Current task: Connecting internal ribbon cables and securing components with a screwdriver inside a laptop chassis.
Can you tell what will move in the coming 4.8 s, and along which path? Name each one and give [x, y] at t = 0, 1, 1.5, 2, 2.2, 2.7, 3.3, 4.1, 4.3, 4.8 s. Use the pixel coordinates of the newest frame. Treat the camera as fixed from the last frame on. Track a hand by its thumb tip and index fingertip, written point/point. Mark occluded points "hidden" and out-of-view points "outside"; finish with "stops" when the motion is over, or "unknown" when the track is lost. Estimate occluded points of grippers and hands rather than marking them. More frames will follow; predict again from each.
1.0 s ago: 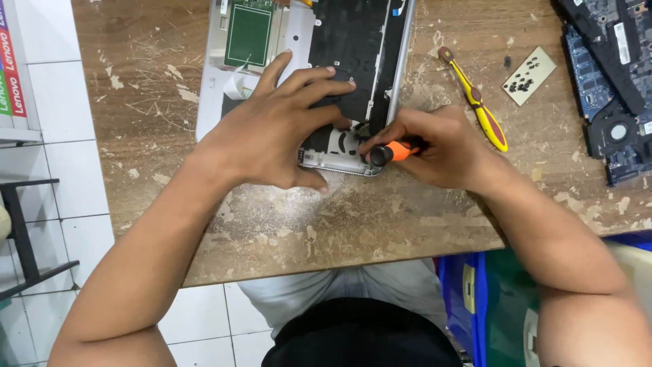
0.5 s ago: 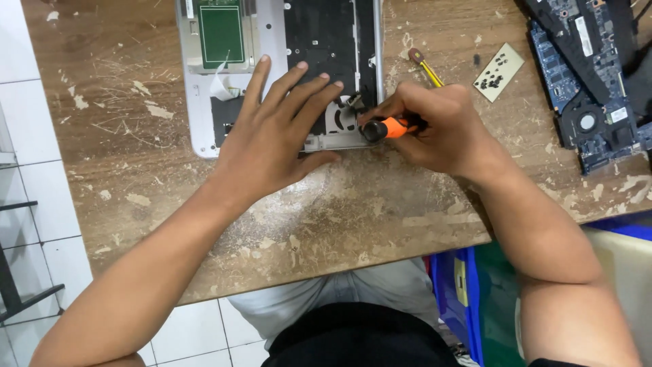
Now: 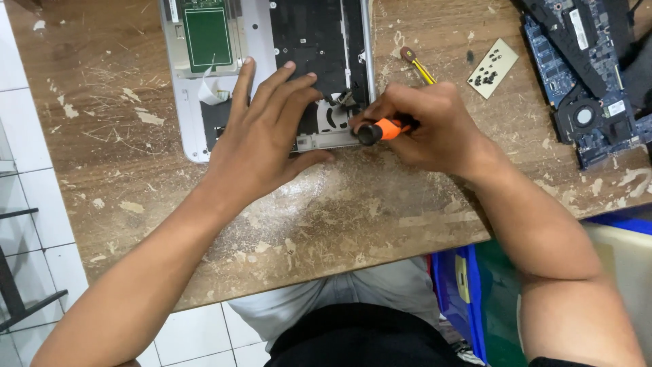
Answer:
orange and black screwdriver: [386, 129] [333, 150] [332, 142] [338, 138] [344, 138] [342, 151] [332, 143] [366, 136] [363, 143] [370, 127]
left hand: [334, 161]/[317, 97] [303, 175]/[318, 84] [306, 174]/[318, 81] [303, 170]/[319, 84] [305, 170]/[320, 86] [313, 167]/[319, 85] [309, 169]/[320, 85] [310, 168]/[320, 84] [310, 167]/[320, 85] [325, 159]/[318, 109]
right hand: [363, 130]/[373, 127] [311, 144]/[325, 138] [309, 138]/[321, 139] [350, 134]/[339, 129] [340, 133]/[337, 129] [344, 141]/[336, 139] [332, 144]/[335, 136] [393, 122]/[372, 124] [375, 132]/[373, 129] [383, 121]/[377, 120]

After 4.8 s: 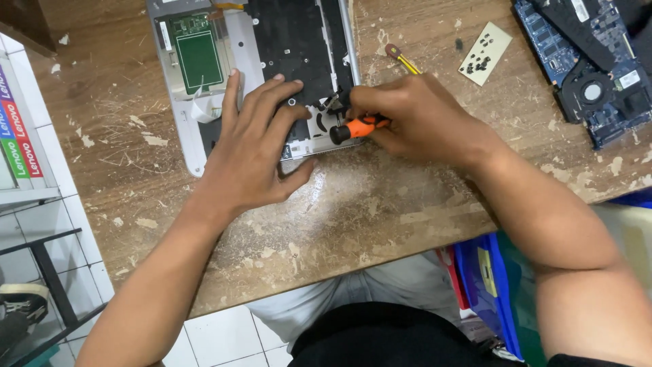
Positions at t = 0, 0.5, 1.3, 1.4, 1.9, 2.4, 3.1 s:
orange and black screwdriver: [359, 128] [372, 122] [377, 129] [371, 134] [378, 105] [380, 97] [370, 99]
open silver laptop chassis: [255, 61] [254, 63] [254, 60] [254, 60] [254, 58] [248, 73] [249, 79]
left hand: [318, 164]/[306, 117] [322, 163]/[311, 144] [322, 163]/[318, 146] [321, 162]/[319, 147] [321, 161]/[319, 156] [305, 170]/[299, 176] [324, 165]/[322, 158]
right hand: [371, 122]/[364, 121] [368, 124]/[385, 126] [386, 119]/[375, 121] [384, 120]/[381, 127] [405, 94]/[399, 95] [396, 100]/[393, 89] [383, 102]/[362, 89]

